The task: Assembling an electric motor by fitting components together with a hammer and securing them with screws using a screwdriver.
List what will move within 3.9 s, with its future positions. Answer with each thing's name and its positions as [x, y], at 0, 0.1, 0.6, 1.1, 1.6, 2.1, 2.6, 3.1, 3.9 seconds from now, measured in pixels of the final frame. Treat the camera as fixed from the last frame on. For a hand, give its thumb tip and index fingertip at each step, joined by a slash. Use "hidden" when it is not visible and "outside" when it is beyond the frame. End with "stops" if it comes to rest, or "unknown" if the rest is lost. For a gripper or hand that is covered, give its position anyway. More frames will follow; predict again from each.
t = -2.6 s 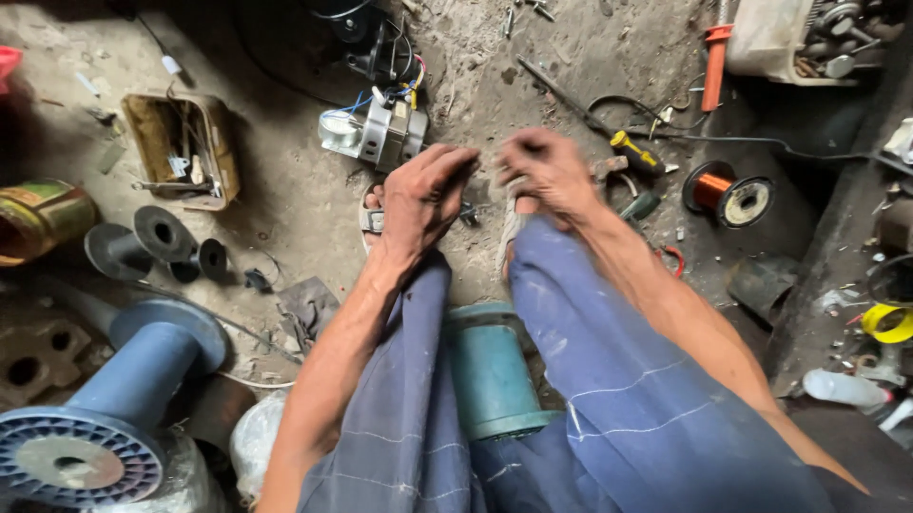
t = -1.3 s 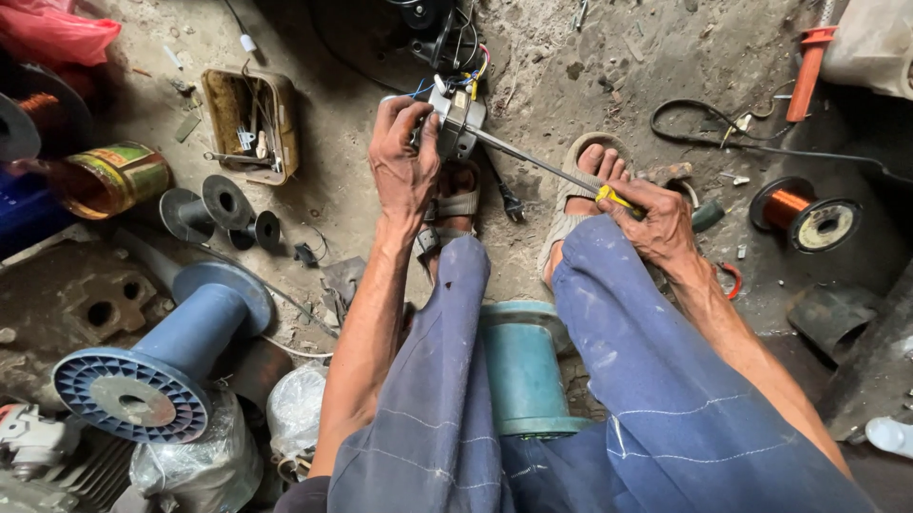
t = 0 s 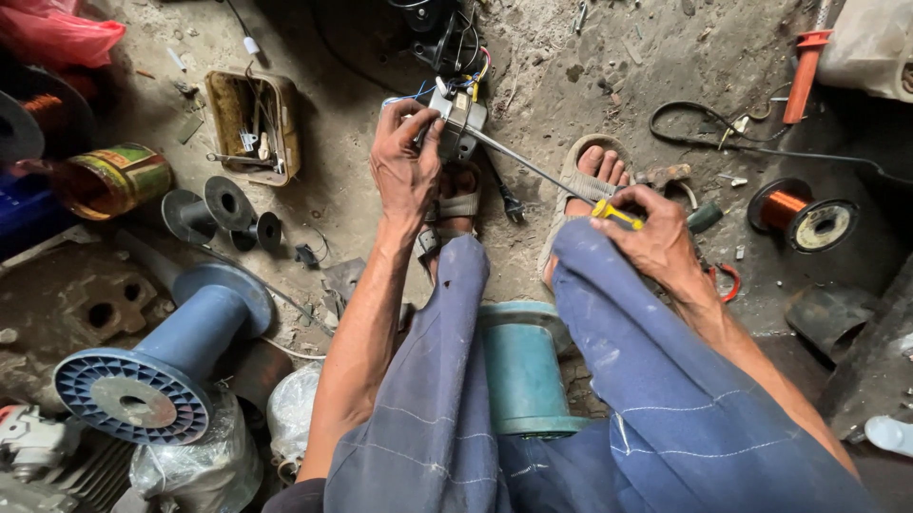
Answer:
long screwdriver with yellow and black handle: [571, 191] [573, 185] [569, 177] [569, 168] [556, 167] [554, 167] [557, 163] stops
right hand: [596, 224]/[609, 203] [599, 216]/[609, 200] [594, 207]/[608, 189] [587, 188]/[601, 181] [565, 179]/[575, 187] [545, 168]/[564, 173] [536, 159]/[553, 169] [521, 152]/[536, 163] [500, 144]/[508, 145]

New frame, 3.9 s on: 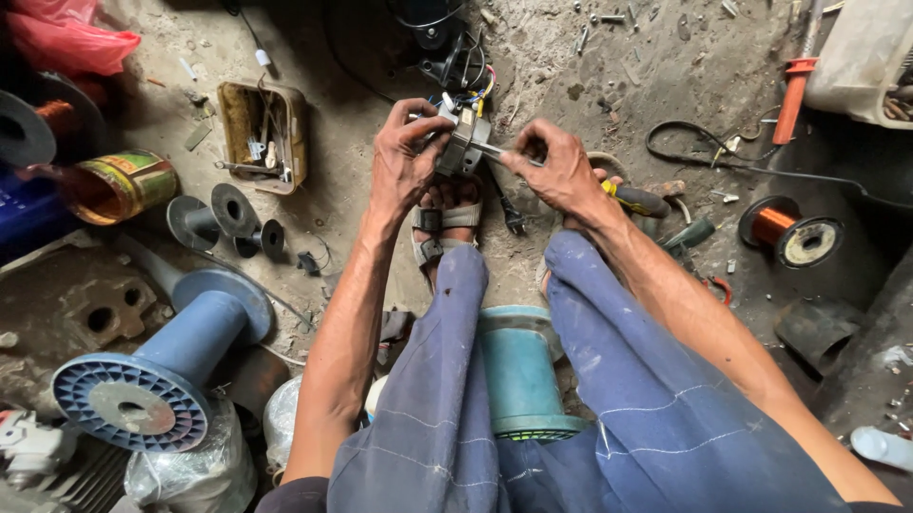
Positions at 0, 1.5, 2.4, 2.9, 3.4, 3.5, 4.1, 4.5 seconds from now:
silver electric motor with wires: [459, 138] [449, 135] [446, 135] [446, 133] [441, 137] [447, 134] [452, 120] [531, 178]
long screwdriver with yellow and black handle: [571, 175] [571, 192] [564, 201] [564, 189] [563, 200] [574, 188] [639, 129] [639, 129]
left hand: [450, 136]/[454, 126] [470, 174]/[450, 124] [469, 175]/[446, 120] [466, 177]/[443, 113] [471, 176]/[448, 115] [476, 174]/[446, 113] [441, 128]/[424, 107] [455, 122]/[430, 93]
right hand: [509, 155]/[517, 156] [649, 215]/[646, 208] [602, 217]/[599, 214] [587, 214]/[600, 190] [609, 212]/[602, 210] [616, 205]/[613, 196] [529, 128]/[502, 125] [520, 217]/[538, 145]

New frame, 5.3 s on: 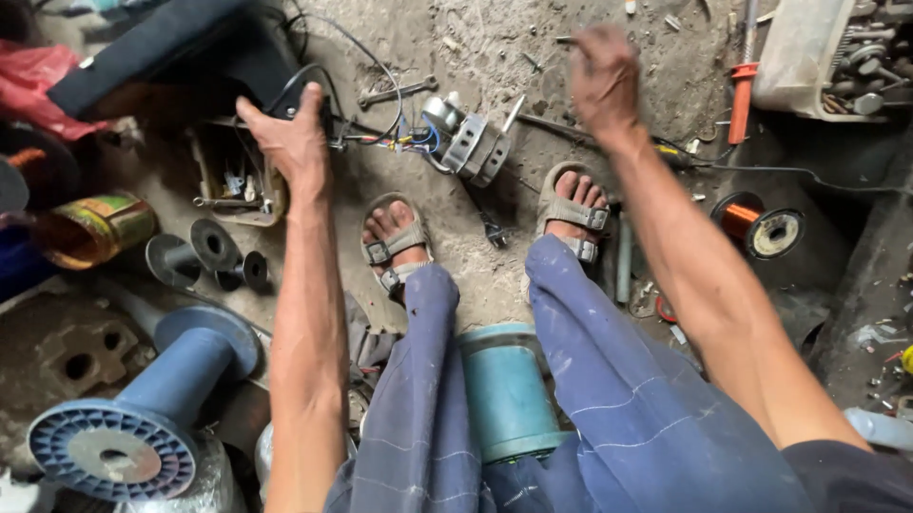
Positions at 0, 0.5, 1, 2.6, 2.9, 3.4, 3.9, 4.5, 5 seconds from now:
silver electric motor with wires: [472, 145] [473, 145] [479, 143] [482, 129] [475, 142] [475, 142] [480, 148] [485, 152] [488, 151]
long screwdriver with yellow and black handle: [596, 138] [596, 138] [596, 138] [596, 138] [596, 138] [610, 142] [601, 216] [580, 219] [581, 218]
left hand: [317, 86]/[241, 100] [504, 175]/[478, 126] [501, 169]/[481, 128] [506, 126]/[497, 105] [569, 184]/[570, 160] [529, 181]/[539, 174] [472, 116]/[470, 113] [487, 117]/[488, 113] [487, 116]/[484, 118]
right hand: [569, 55]/[558, 38] [522, 138]/[525, 137] [510, 149]/[513, 154] unknown

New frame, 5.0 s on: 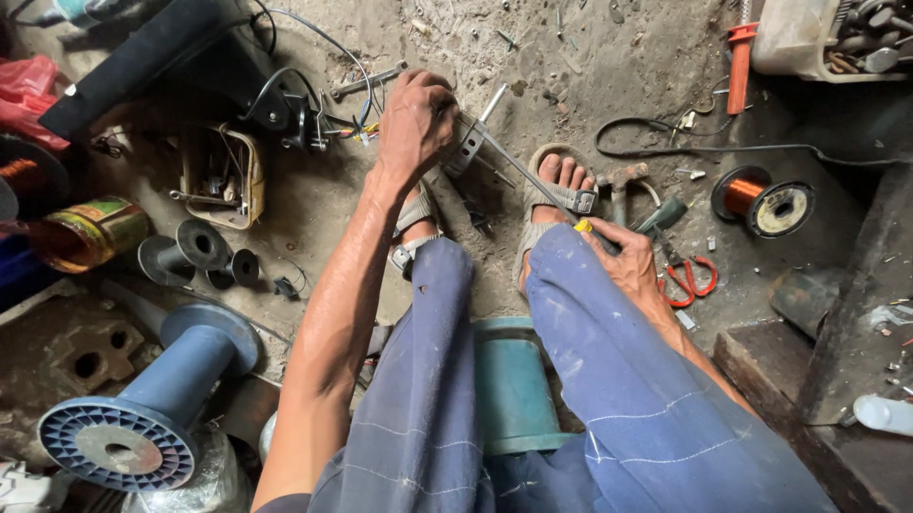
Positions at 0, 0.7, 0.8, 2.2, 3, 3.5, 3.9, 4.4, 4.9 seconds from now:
long screwdriver with yellow and black handle: [559, 205] [559, 208] [560, 206] [565, 180] [548, 170] [557, 165] [554, 172] [555, 168] [561, 166]
left hand: [452, 105]/[450, 107] [455, 105]/[449, 108] [452, 103]/[448, 106] [454, 118]/[436, 120] [452, 120]/[444, 99] stops
right hand: [583, 237]/[586, 220] [582, 238]/[586, 219] [583, 239]/[590, 217] [585, 204]/[597, 196] [547, 174]/[557, 181] [543, 156]/[552, 172] [523, 160]/[532, 156] [516, 151]/[525, 160] [504, 146]/[512, 156]

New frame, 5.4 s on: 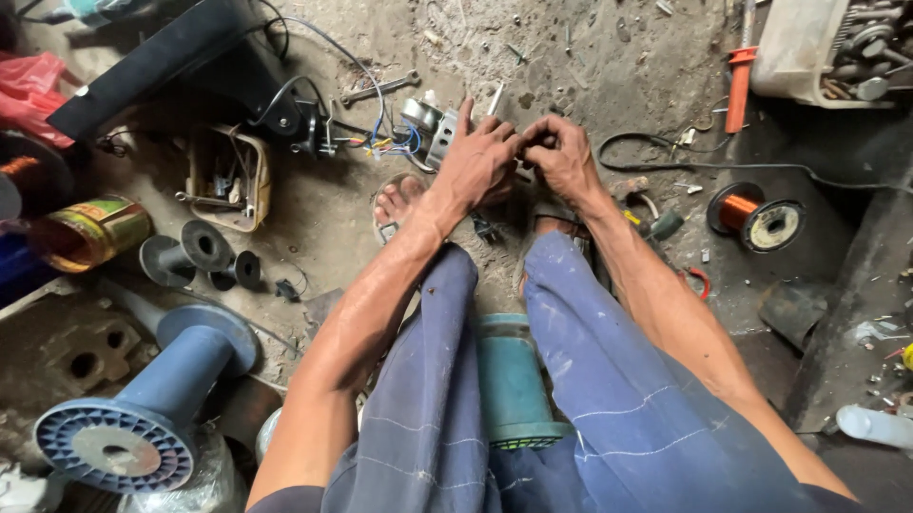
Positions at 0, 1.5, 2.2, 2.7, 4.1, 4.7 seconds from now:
long screwdriver with yellow and black handle: [588, 194] [576, 182] [564, 189] [566, 190] [653, 167] [634, 93]
left hand: [509, 153]/[517, 149] [499, 175]/[460, 103] [493, 183]/[465, 116] [479, 195]/[464, 117] [462, 207]/[460, 121] [464, 194]/[462, 119]
right hand: [524, 150]/[524, 136] [620, 217]/[616, 191] [601, 219]/[600, 204] [600, 204]/[603, 207] [624, 178]/[638, 157] [604, 130]/[626, 107]

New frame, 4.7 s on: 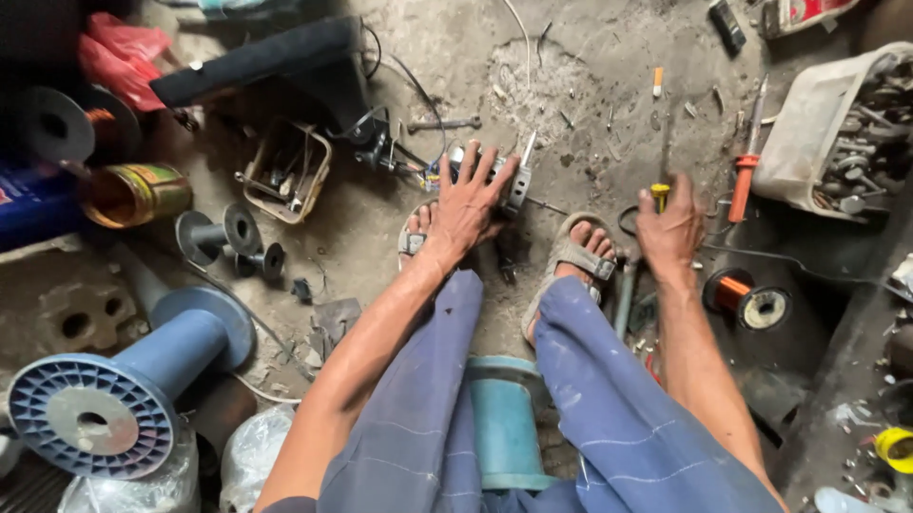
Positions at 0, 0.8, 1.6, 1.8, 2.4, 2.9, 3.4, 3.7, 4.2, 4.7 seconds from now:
long screwdriver with yellow and black handle: [663, 168] [690, 150] stops
left hand: [498, 228]/[515, 161] [475, 236]/[462, 215] [467, 228]/[461, 213] [465, 227]/[459, 213] [467, 229]/[462, 211] [473, 231]/[472, 205] [514, 202]/[500, 170] [511, 206]/[506, 181] [524, 214]/[506, 179] [523, 225]/[535, 217]
right hand: [637, 193]/[657, 177] [559, 212]/[552, 230] [583, 146]/[578, 141] [564, 126]/[567, 129] [520, 213]/[519, 206] [519, 211]/[516, 209] [596, 158]/[593, 157] [574, 103]/[572, 105] [582, 124]/[578, 128] [556, 213]/[547, 209]

